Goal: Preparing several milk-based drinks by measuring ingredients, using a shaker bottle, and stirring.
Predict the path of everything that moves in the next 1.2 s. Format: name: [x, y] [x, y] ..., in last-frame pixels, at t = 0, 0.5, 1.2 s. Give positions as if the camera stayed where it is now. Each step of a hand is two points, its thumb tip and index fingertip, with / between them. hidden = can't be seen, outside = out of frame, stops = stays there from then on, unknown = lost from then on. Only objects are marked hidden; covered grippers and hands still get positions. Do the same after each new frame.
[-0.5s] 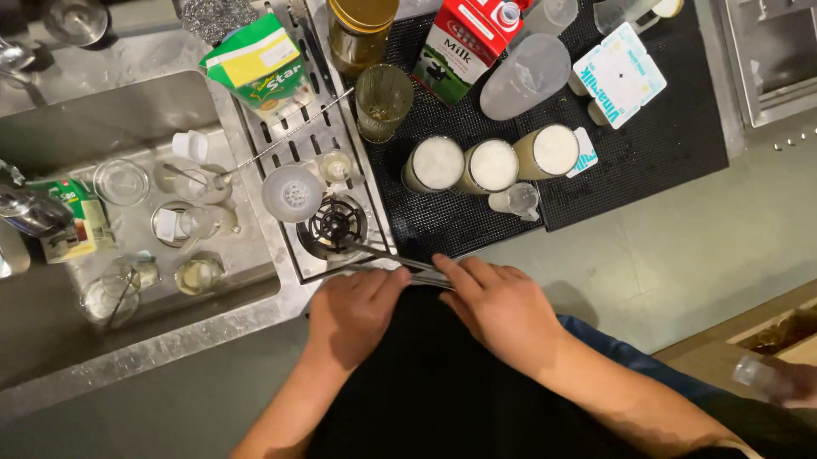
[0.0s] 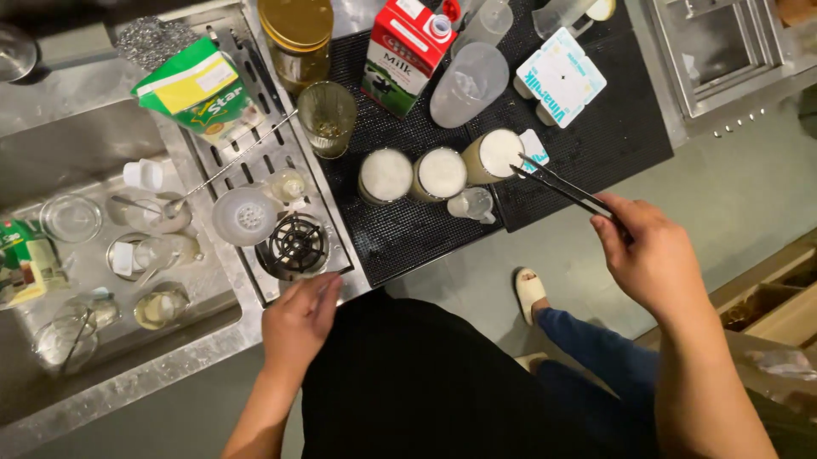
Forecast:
long metal tongs: [572, 194] [553, 177] [565, 177]
left hand: [337, 283]/[334, 276] [300, 287]/[294, 285] [306, 278]/[300, 276]
right hand: [595, 219]/[598, 197] [580, 201]/[583, 177] [590, 203]/[592, 183]

